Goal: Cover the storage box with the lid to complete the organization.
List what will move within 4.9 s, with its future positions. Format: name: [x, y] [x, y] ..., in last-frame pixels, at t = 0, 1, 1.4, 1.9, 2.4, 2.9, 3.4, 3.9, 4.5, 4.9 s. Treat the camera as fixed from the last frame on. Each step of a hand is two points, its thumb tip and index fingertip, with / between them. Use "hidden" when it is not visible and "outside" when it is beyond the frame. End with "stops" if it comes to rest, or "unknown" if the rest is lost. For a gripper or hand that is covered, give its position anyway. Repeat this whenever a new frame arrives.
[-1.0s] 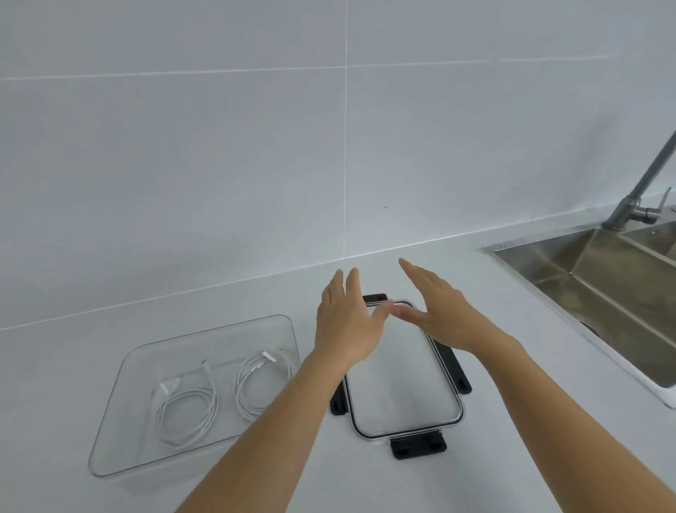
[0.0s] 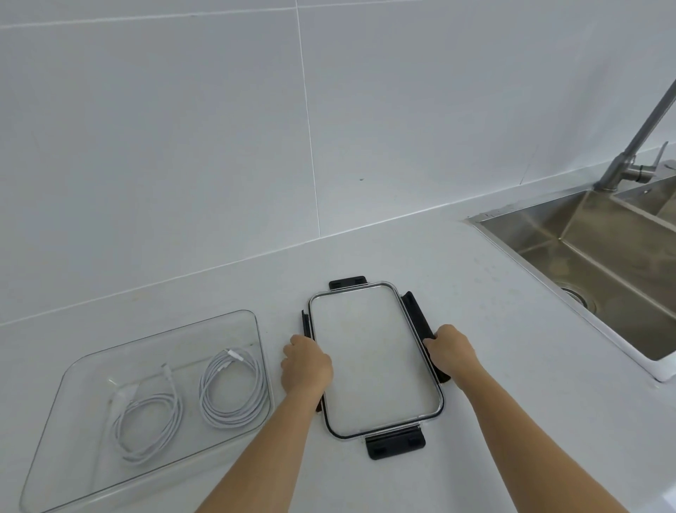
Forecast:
clear lid with black latches: [373, 358] [322, 261] [244, 313] [162, 360] [114, 406] [102, 406] [133, 409] [147, 404] [161, 392] [165, 391]
left hand: [310, 357]/[300, 347] [271, 285]/[276, 282] [178, 277]/[213, 275] [89, 333]/[96, 297] outside/[13, 338] outside/[15, 349] [49, 380]/[54, 347] [71, 380]/[88, 343] [77, 372]/[99, 338] [77, 367]/[95, 342]
right hand: [431, 342]/[437, 348] [387, 242]/[392, 263] [320, 312]/[324, 322] [255, 290]/[258, 298] [236, 317]/[240, 327] [246, 316]/[249, 311] [255, 332]/[258, 329] [254, 341]/[255, 338] [262, 334]/[264, 330] [262, 336]/[267, 330]

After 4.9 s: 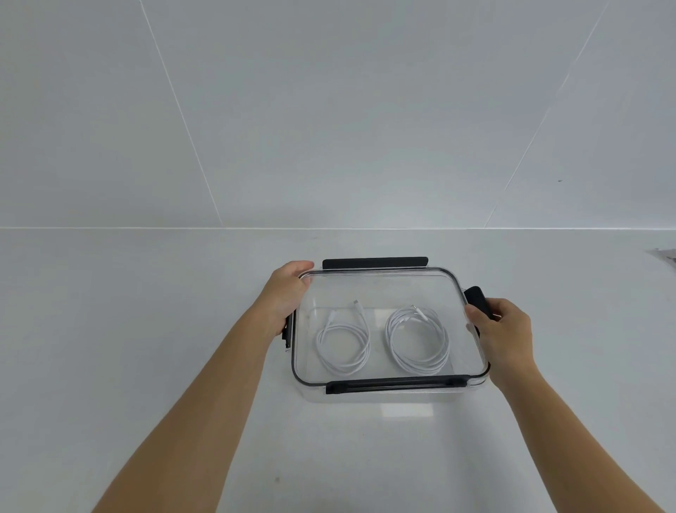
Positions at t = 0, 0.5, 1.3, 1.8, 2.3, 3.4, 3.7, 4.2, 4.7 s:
left hand: [306, 281]/[315, 265] [309, 278]/[297, 293] [315, 303]/[301, 310] [312, 300]/[297, 317] [306, 304]/[292, 280] [374, 318]/[370, 290] [408, 371]/[413, 321] [397, 400]/[416, 357] [394, 400]/[411, 358]
right hand: [467, 305]/[469, 301] [468, 307]/[470, 305] [468, 316]/[489, 331] [467, 313]/[470, 321] [469, 317]/[464, 311] [444, 288]/[444, 265] [389, 293]/[381, 262] [365, 281]/[370, 266] [361, 280]/[372, 271]

